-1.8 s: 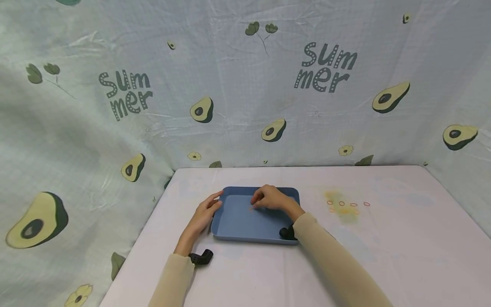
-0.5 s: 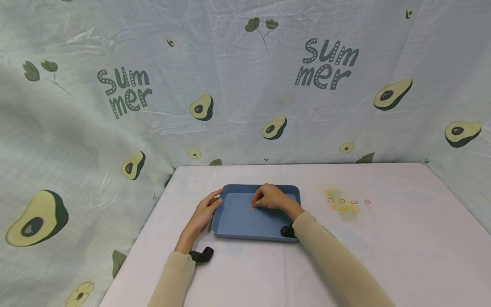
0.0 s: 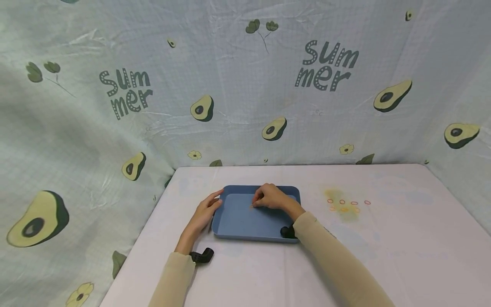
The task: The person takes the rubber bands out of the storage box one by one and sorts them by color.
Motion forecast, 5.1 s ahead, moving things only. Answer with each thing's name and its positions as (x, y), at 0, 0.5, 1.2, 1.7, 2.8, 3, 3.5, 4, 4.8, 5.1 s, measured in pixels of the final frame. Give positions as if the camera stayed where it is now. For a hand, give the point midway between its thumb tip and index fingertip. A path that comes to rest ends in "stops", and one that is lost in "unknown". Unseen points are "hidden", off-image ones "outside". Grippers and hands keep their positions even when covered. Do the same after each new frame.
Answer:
orange rubber band: (253, 206) (254, 205) (257, 199) (266, 196) (305, 197) (314, 195) (340, 197) (361, 202) (369, 211) (369, 211)
right hand: (250, 205) (251, 204) (254, 198) (264, 195) (304, 194) (312, 194) (338, 195) (356, 200) (366, 211) (366, 211)

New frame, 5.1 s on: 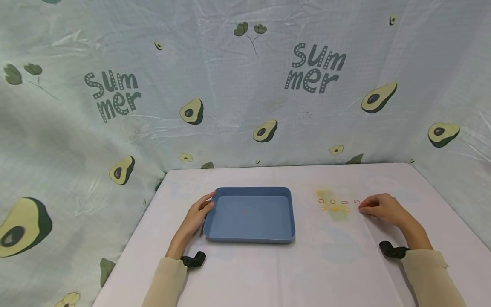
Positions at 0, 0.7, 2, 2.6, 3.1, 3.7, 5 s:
right hand: (356, 210) (356, 210) (350, 202) (334, 200) (301, 196) (264, 195) (241, 209)

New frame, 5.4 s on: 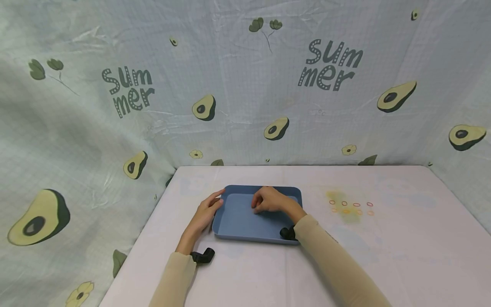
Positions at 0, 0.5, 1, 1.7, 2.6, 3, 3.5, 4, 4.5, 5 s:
orange rubber band: (253, 210) (253, 210) (253, 210) (254, 210) (254, 209) (257, 205) (260, 204) (263, 200) (269, 196) (280, 194)
right hand: (250, 210) (249, 211) (249, 210) (250, 210) (250, 209) (254, 205) (257, 203) (261, 200) (266, 197) (279, 194)

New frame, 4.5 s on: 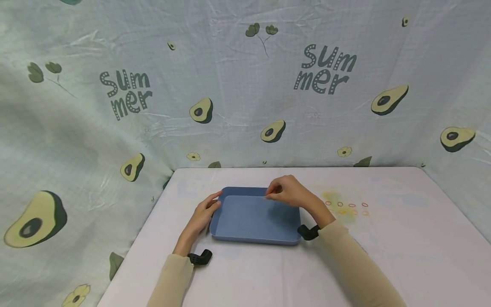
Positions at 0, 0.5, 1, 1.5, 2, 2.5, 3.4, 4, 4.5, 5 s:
orange rubber band: (265, 198) (276, 195) (297, 194) (317, 194) (338, 195) (360, 200) (378, 211) (379, 215) stops
right hand: (262, 198) (275, 196) (296, 194) (316, 194) (337, 195) (357, 199) (376, 210) (377, 213) stops

